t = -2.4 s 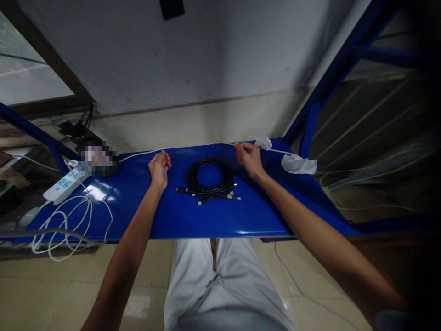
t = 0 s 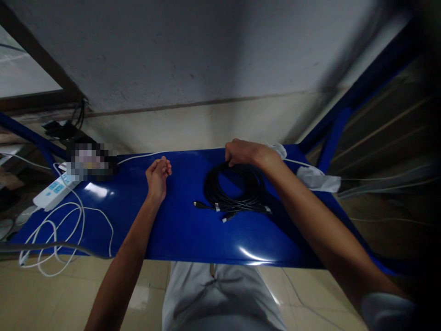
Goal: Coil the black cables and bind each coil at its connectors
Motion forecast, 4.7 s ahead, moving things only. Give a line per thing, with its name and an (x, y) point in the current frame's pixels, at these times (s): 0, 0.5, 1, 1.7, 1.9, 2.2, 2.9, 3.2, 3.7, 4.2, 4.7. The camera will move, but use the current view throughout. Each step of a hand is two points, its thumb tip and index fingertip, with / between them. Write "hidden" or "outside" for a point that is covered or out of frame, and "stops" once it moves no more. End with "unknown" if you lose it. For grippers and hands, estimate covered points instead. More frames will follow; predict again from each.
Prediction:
coiled black cable: (235, 186) (239, 178) (243, 170) (171, 194) (170, 197) (173, 196) stops
left hand: (166, 157)/(167, 163) (174, 159)/(178, 162) (231, 200)/(222, 181) (174, 220)/(165, 212) (173, 222)/(153, 216) (179, 226)/(186, 214) (177, 224)/(181, 218) (171, 225)/(179, 218) (172, 228)/(178, 222) (175, 227)/(174, 226) (178, 234)/(180, 233)
right hand: (233, 164)/(227, 163) (233, 156)/(232, 153) unknown

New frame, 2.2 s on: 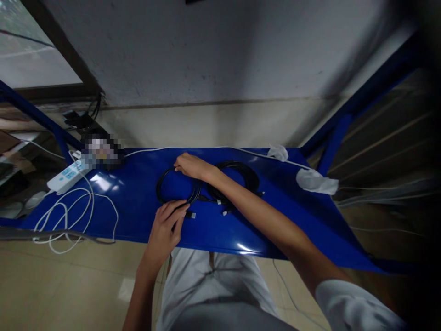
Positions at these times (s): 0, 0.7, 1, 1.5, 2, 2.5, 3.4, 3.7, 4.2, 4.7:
left hand: (181, 216)/(189, 205) (180, 214)/(184, 208) (174, 215)/(183, 208) (175, 217)/(181, 212) (177, 217)/(177, 216) (181, 223)/(182, 222) (166, 158)/(164, 156) (169, 153)/(166, 151) (166, 160)/(167, 159) (157, 160)/(162, 155)
right hand: (176, 169)/(177, 173) (181, 166)/(181, 168) (183, 164)/(181, 166) (183, 161)/(183, 164) (177, 159)/(178, 162) (180, 169)/(181, 171) (170, 154)/(173, 154) (177, 150)/(178, 150) (230, 167)/(227, 160) (230, 167)/(227, 162)

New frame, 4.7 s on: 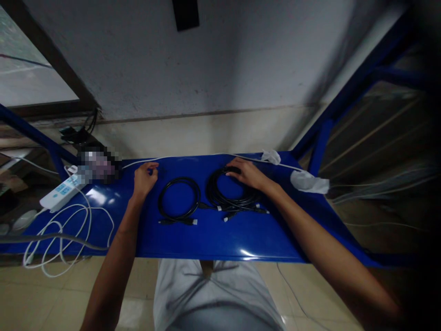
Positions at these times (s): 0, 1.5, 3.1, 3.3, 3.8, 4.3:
coiled black cable: (234, 188) (244, 183) hidden hidden (193, 161) (190, 157)
left hand: (155, 169)/(160, 164) (159, 166)/(161, 163) (192, 205)/(181, 194) (193, 199)/(185, 189) (181, 197)/(181, 197) (149, 197)/(155, 194)
right hand: (227, 173)/(224, 168) (243, 159)/(232, 158) (198, 124)/(208, 139) (182, 129)/(193, 146) (190, 136)/(189, 147) (192, 126)/(189, 142)

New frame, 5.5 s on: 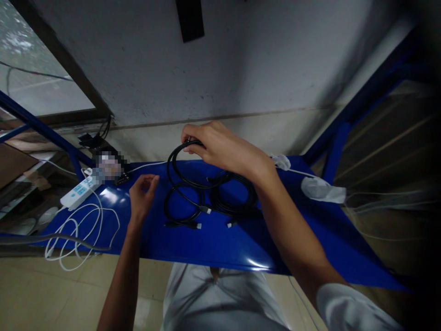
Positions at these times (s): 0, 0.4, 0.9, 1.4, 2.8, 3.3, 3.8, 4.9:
coiled black cable: (198, 168) (195, 174) (197, 175) (193, 169) (193, 160) (194, 161) (194, 161) (168, 178)
left hand: (158, 177)/(156, 178) (182, 156)/(179, 149) (161, 151)/(162, 155) (152, 178)/(151, 181) (127, 168)/(112, 162) (125, 167)/(112, 161) (123, 167)/(110, 161) (171, 204)/(179, 205)
right hand: (188, 148)/(182, 146) (183, 156)/(179, 154) (173, 160)/(174, 156) (175, 152)/(177, 156) (180, 144)/(183, 147) (180, 145)/(184, 148) (180, 146)/(184, 148) (160, 145)/(166, 152)

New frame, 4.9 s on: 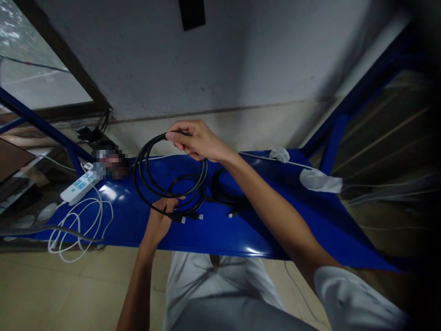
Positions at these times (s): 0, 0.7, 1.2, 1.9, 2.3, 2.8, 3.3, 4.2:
coiled black cable: (186, 196) (186, 196) (186, 196) (192, 196) (218, 192) stops
coiled black cable: (171, 170) (181, 192) (182, 193) (191, 195) (218, 191) stops
coiled black cable: (233, 188) (233, 188) (233, 188) (257, 180) (244, 166) (220, 170) (237, 165) (274, 199)
coiled black cable: hidden hidden (233, 186) (257, 184) (245, 177) (222, 177) (238, 173) (275, 203)
left hand: (174, 197)/(182, 198) (160, 208)/(161, 196) (160, 210)/(159, 198) (206, 217)/(201, 210) (241, 210)/(230, 206) (211, 198)/(219, 195) (203, 158)/(205, 158) (277, 182)/(282, 179)
right hand: (164, 136)/(170, 143) (173, 175)/(180, 175) (227, 198)/(224, 183) (248, 204)/(254, 200) (235, 182)/(243, 177) (219, 194)/(227, 187) (235, 189)/(242, 185) (286, 229)/(290, 222)

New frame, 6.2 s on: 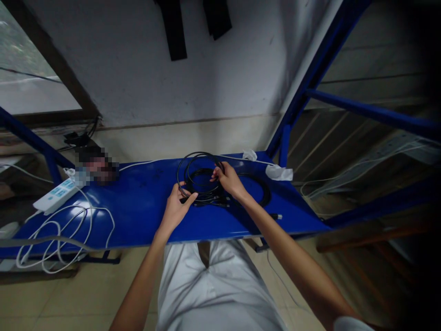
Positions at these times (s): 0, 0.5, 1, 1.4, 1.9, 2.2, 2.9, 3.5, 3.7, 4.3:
left hand: (197, 192)/(187, 182) (190, 195)/(184, 192) (247, 186)/(251, 178) (239, 182)/(242, 183) (236, 177)/(242, 176) (239, 176)/(244, 179) (239, 198)/(240, 191) (164, 197)/(170, 192) (155, 188)/(161, 186) (148, 187)/(149, 185)
right hand: (212, 163)/(214, 168) (248, 207)/(246, 195) (254, 216)/(252, 204) (253, 217)/(253, 204) (250, 188)/(247, 182) (251, 185)/(249, 187) (237, 195)/(236, 194) (165, 208)/(167, 182) (157, 209)/(162, 179) (247, 215)/(246, 197)

